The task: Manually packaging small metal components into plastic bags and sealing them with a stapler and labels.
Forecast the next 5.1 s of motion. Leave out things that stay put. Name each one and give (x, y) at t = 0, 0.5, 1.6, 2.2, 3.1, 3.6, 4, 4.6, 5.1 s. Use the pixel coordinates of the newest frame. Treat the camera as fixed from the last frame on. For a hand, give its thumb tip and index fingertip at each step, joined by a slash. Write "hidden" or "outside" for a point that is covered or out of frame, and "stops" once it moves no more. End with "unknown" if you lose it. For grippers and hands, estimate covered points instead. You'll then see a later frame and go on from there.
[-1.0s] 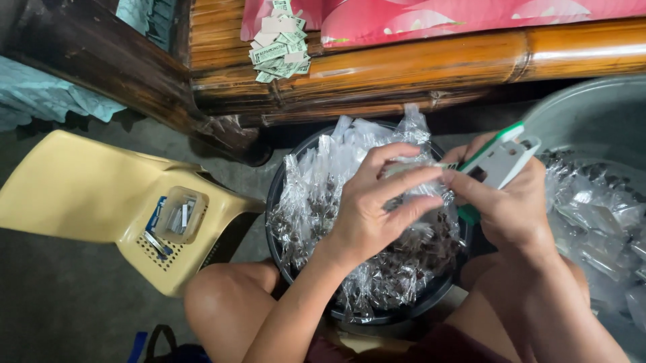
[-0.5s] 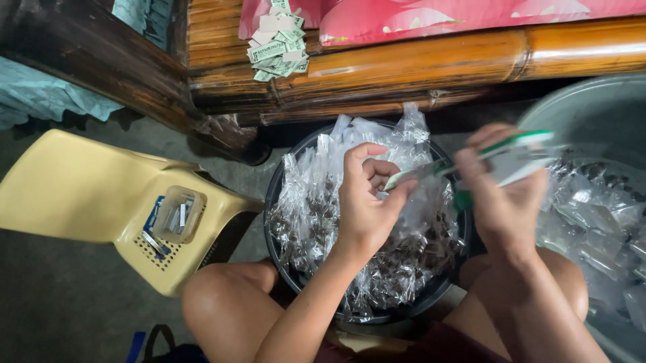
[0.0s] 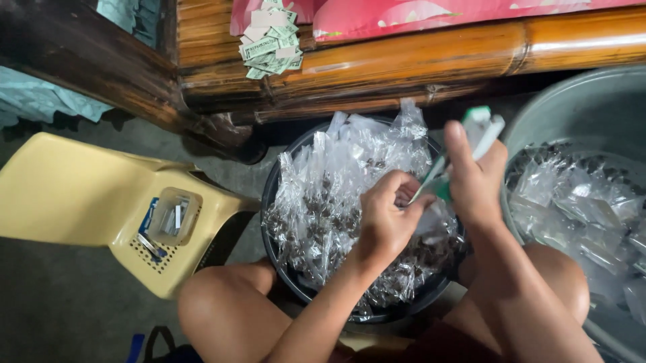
green and white stapler: (466, 149) (537, 182) (473, 168) (546, 186) (508, 136) (461, 141) (483, 166) (509, 177) (595, 163)
labeled bunch of filled clear plastic bags: (429, 217) (462, 198) (439, 191) (454, 224) (440, 208) (436, 212) (442, 211) (448, 203) (493, 155)
left hand: (437, 194)/(422, 187) (428, 189)/(420, 162) (418, 177)/(416, 171) (440, 205)/(464, 199) (432, 190)/(423, 183) (435, 190)/(426, 184) (452, 191)/(438, 186) (433, 203)/(441, 178) (417, 133)/(397, 129)
right hand: (457, 128)/(457, 152) (497, 199)/(504, 185) (456, 173)/(474, 159) (494, 206)/(509, 179) (509, 119)/(482, 139) (448, 118)/(448, 152) (484, 147)/(465, 161) (480, 201)/(488, 183) (544, 168)/(565, 153)

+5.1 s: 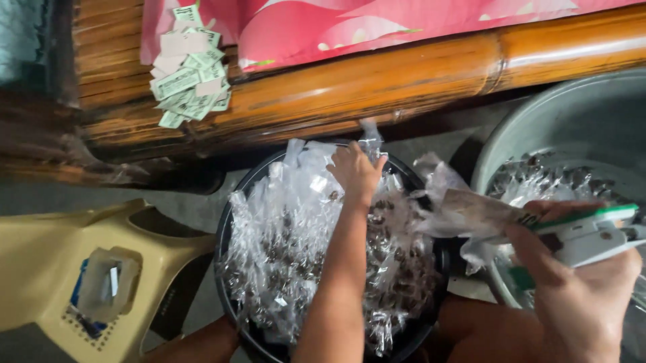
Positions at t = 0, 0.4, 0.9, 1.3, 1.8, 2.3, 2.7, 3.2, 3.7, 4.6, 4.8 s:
green and white stapler: (580, 237) (548, 224) (445, 235) (515, 330) (505, 334) (490, 360) (469, 320) (435, 241) (417, 252) (476, 275) (428, 270)
labeled bunch of filled clear plastic bags: (459, 217) (446, 229) (405, 280) outside outside outside outside (391, 343) (380, 325) (349, 278) (361, 288)
clear plastic bag of small dark parts: (371, 144) (372, 159) (385, 274) (413, 346) outside outside hidden hidden hidden hidden hidden
left hand: (380, 157)/(358, 153) (363, 171)/(360, 168) (396, 330)/(377, 309) outside outside outside outside/(394, 356) (381, 309)/(377, 297) (374, 297)/(366, 298) (336, 258)/(328, 247) (351, 268)/(327, 249)
right hand: (520, 238)/(544, 219) (493, 234)/(507, 208) (399, 242)/(422, 230) (442, 332)/(464, 324) (444, 345)/(466, 316) outside/(452, 338) (410, 324)/(435, 299) (428, 221)/(427, 249) (391, 234)/(399, 258) (421, 267)/(438, 257) (386, 276)/(405, 269)

